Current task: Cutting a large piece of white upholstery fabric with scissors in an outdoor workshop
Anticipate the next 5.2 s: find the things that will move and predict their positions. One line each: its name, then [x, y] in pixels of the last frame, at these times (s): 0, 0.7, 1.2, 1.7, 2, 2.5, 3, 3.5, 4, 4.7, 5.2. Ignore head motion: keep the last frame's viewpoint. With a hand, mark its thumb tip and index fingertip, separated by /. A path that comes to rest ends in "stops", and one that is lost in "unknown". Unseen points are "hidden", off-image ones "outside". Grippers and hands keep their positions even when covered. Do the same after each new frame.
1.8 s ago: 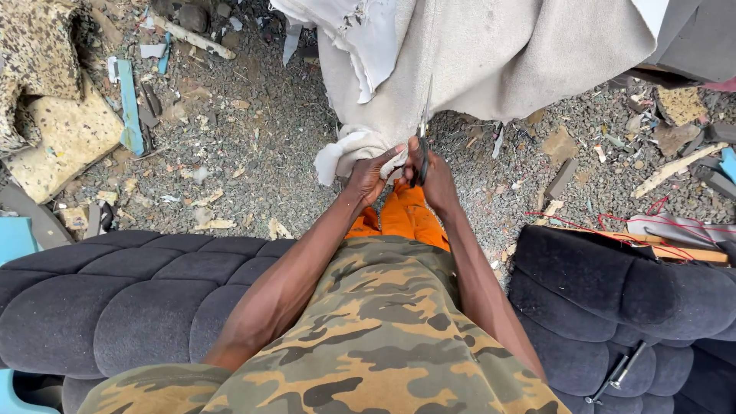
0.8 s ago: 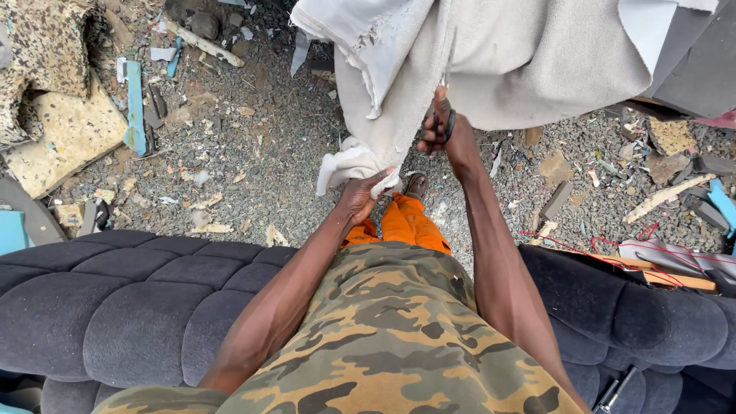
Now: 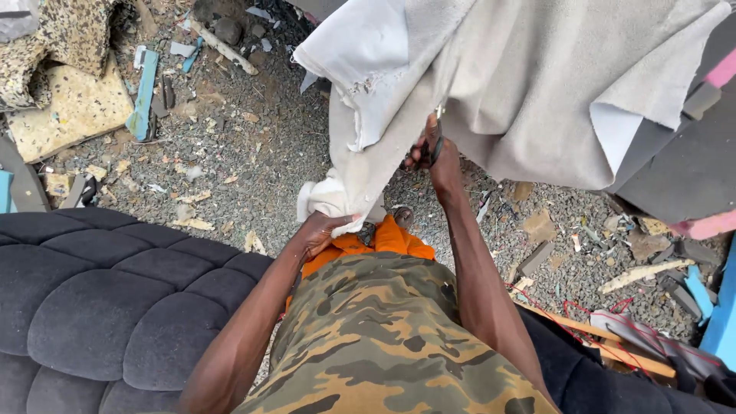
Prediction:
black-handled scissors: [437, 127] [438, 110] [430, 109] [428, 107] [421, 131] [575, 66] [639, 75] [423, 122] [424, 77] [428, 27] outside
large white upholstery fabric: [512, 80] [555, 28] outside outside outside [513, 12] [513, 29] [511, 22] [502, 3] outside outside
left hand: [357, 215]/[351, 201] [420, 27]/[403, 30] outside outside outside [417, 109]/[403, 93] [393, 92]/[389, 96] [398, 101]/[394, 96] [392, 103]/[391, 90] [379, 106]/[382, 92] [374, 110]/[377, 95]
right hand: [431, 117]/[420, 147] [419, 117]/[425, 148] [406, 115]/[405, 142] [402, 110]/[401, 132] [397, 132]/[401, 149] [524, 77]/[560, 86] [582, 104]/[612, 111] [425, 123]/[406, 155] [403, 83]/[406, 115] [412, 20]/[414, 60] outside/[417, 34]

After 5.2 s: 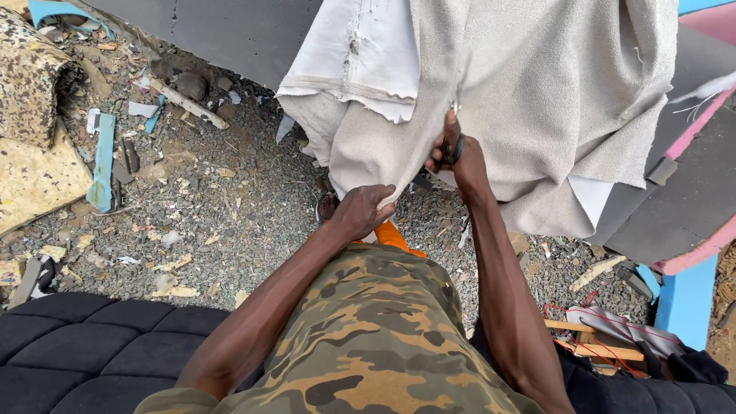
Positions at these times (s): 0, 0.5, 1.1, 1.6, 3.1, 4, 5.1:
black-handled scissors: [455, 118] [468, 80] [477, 53] [478, 47] outside outside [458, 155]
large white upholstery fabric: [523, 103] [534, 92] [536, 94] [544, 83] [541, 61] stops
white fabric offcut strip: hidden hidden hidden hidden hidden [380, 61] [241, 166]
left hand: [396, 205]/[395, 188] [386, 209]/[384, 190] [369, 218]/[365, 204] [357, 183]/[347, 180] outside outside [219, 171]/[206, 173]
right hand: [446, 114]/[438, 145] [463, 72]/[449, 111] [471, 35]/[457, 82] [463, 44]/[458, 84] outside/[434, 43] outside [439, 162]/[434, 170]

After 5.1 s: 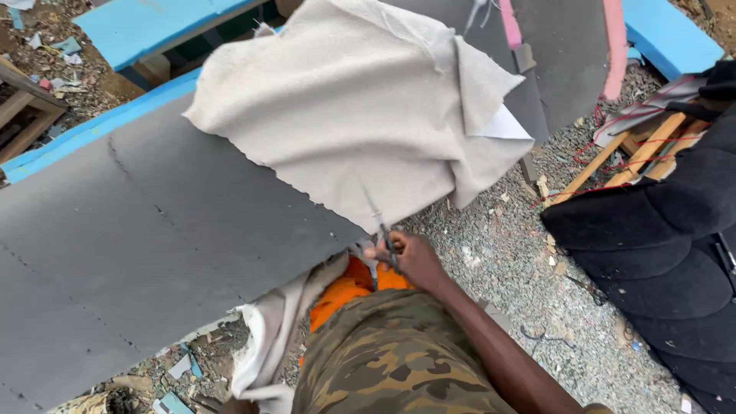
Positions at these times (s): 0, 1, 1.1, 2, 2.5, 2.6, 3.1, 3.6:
black-handled scissors: [382, 228] [643, 199] [622, 165] [727, 168] outside outside outside outside
large white upholstery fabric: [362, 109] [453, 125] [486, 121] [735, 307] outside outside outside outside
white fabric offcut strip: [274, 334] [304, 327] stops
tuft of white stuffing: [477, 12] [477, 12] [477, 12] [477, 12] [477, 12] [477, 12] [477, 12] outside
left hand: [261, 388]/[256, 397] [594, 111]/[578, 140] [614, 123]/[612, 149] outside outside outside outside outside
right hand: [376, 250]/[380, 253] [592, 213]/[613, 200] [576, 186]/[592, 163] outside/[727, 187] outside outside outside outside

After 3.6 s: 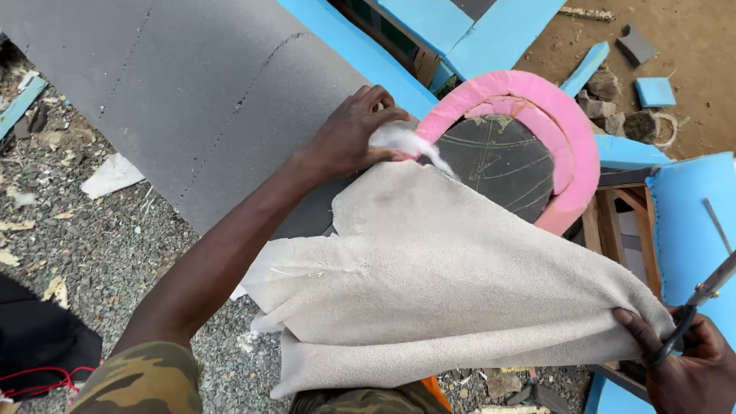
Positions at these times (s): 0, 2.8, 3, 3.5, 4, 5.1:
black-handled scissors: [701, 297] hidden [458, 378] outside outside [325, 391]
large white upholstery fabric: [443, 282] [412, 265] [400, 250] [390, 321] [421, 274] [342, 232]
tuft of white stuffing: [405, 141] hidden hidden hidden [171, 26] [171, 26]
left hand: [406, 157]/[411, 120] [263, 313]/[249, 289] [262, 315]/[264, 312] [289, 411]/[294, 401] [300, 230]/[272, 223] [94, 107]/[97, 128]
right hand: [619, 309]/[655, 323] [616, 295]/[611, 295] [451, 366]/[441, 379] outside [445, 398]/[461, 407] [265, 405]/[284, 405]

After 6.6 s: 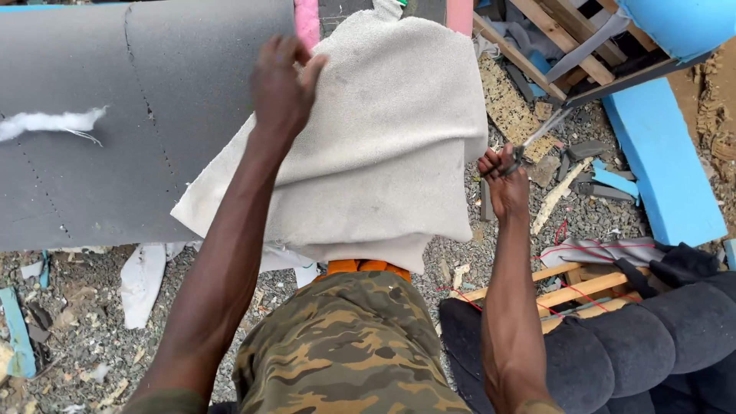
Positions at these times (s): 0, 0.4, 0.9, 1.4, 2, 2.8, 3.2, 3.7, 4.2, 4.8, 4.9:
black-handled scissors: [527, 145] [599, 84] [576, 10] outside [483, 231] [469, 256] [466, 254] [466, 253] [472, 259] [450, 238] [453, 238]
large white upholstery fabric: [368, 149] [403, 120] hidden hidden [332, 134] [326, 143] [322, 139] [290, 123] stops
left hand: [322, 65]/[304, 67] [379, 15]/[366, 19] unknown
right hand: [505, 151]/[497, 153] [543, 107]/[562, 97] unknown

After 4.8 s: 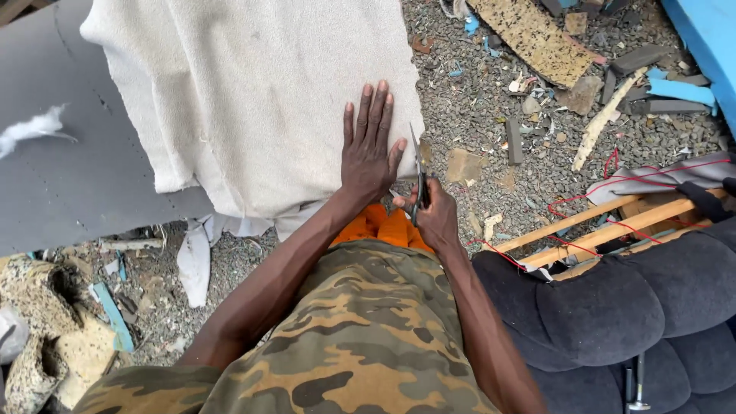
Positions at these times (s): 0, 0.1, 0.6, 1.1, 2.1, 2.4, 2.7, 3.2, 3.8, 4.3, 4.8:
black-handled scissors: [419, 173] [421, 172] [423, 164] [422, 154] [422, 126] [419, 115] [413, 106] [417, 93] [438, 87] [438, 25] [432, 42]
left hand: [407, 139]/[392, 96] [410, 138]/[394, 95] [414, 136]/[398, 95] [414, 135]/[397, 92] [398, 80]/[390, 35] [398, 73]/[388, 25] [399, 69]/[387, 23] [399, 67]/[386, 23] [396, 51]/[381, 4] [396, 45]/outside [389, 40]/outside
right hand: [394, 201]/[415, 195] [395, 196]/[418, 192] [403, 188]/[431, 190] [403, 177]/[428, 179] [399, 157]/[435, 168] [390, 148]/[428, 147] [392, 137]/[426, 146] [390, 124]/[423, 136] [393, 113]/[444, 109] [411, 41]/[422, 50] [401, 64]/[418, 70]

